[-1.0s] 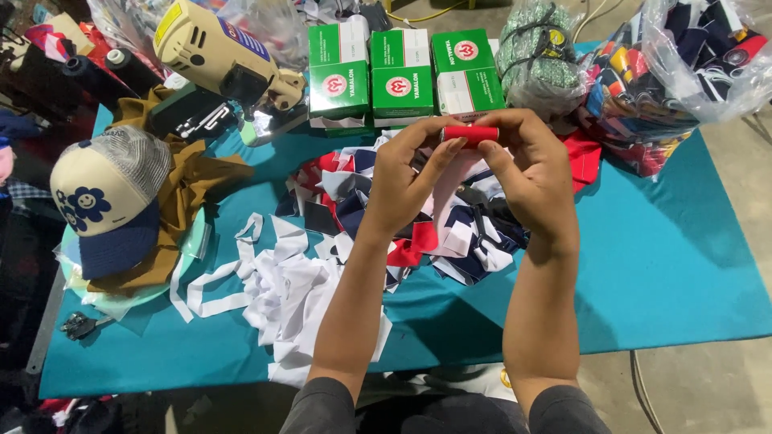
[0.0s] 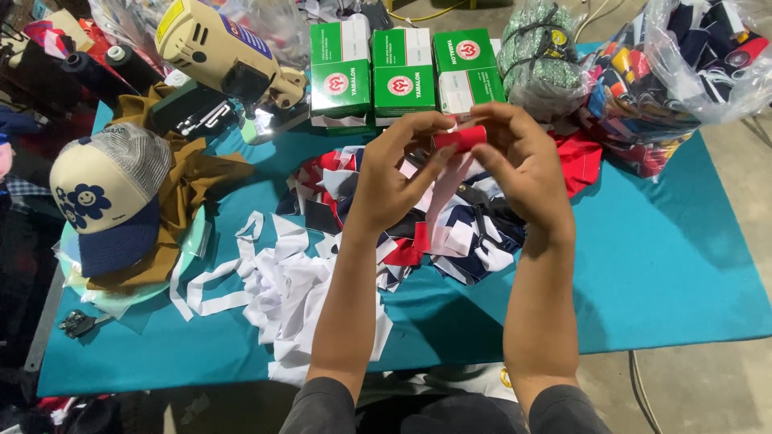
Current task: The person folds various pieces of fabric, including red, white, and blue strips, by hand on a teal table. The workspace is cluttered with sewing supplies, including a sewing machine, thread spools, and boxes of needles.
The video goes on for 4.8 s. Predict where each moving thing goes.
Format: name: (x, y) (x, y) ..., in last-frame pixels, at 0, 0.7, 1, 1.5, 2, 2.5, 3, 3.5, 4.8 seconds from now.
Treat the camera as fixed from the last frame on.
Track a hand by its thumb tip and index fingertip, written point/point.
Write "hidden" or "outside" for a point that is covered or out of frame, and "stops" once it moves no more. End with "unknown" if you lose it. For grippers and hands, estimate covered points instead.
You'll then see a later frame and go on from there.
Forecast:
red and pale pink rolled fabric strip: (460, 143) (465, 144) (457, 153) (468, 130) (467, 145) (471, 141) (469, 143) (473, 144) (484, 125)
left hand: (449, 147)/(451, 116) (444, 146)/(450, 115) (428, 146)/(454, 133) (457, 142)/(457, 113) (457, 148)/(462, 121) (464, 153)/(466, 125) (462, 152)/(464, 124) (462, 160)/(465, 124) (480, 164)/(470, 114)
right hand: (471, 148)/(474, 108) (474, 144)/(470, 129) (468, 151)/(459, 139) (478, 133)/(474, 112) (469, 150)/(476, 122) (478, 145)/(480, 123) (471, 150)/(478, 125) (475, 149)/(482, 127) (500, 124)/(498, 110)

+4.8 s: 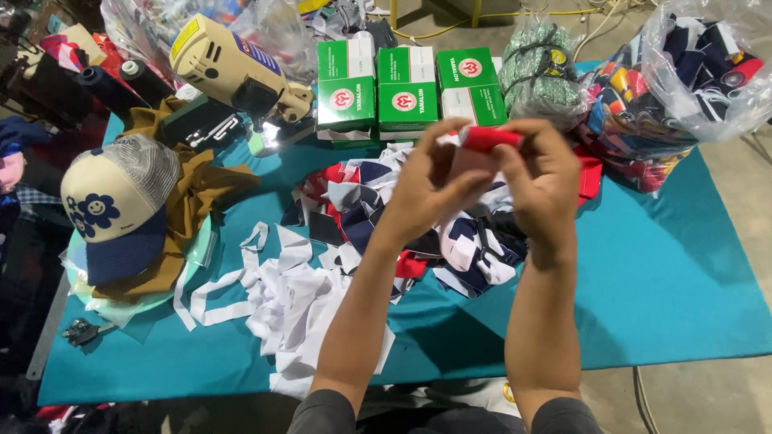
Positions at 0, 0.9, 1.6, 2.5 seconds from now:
red and pale pink rolled fabric strip: (487, 143) (604, 121) (474, 158) (383, 155)
left hand: (483, 181)/(474, 132) (401, 147)/(389, 138) (461, 162)/(468, 146) (247, 133)/(249, 125)
right hand: (503, 143)/(501, 129) (627, 123)/(626, 118) (468, 179)/(477, 120) (529, 172)/(534, 162)

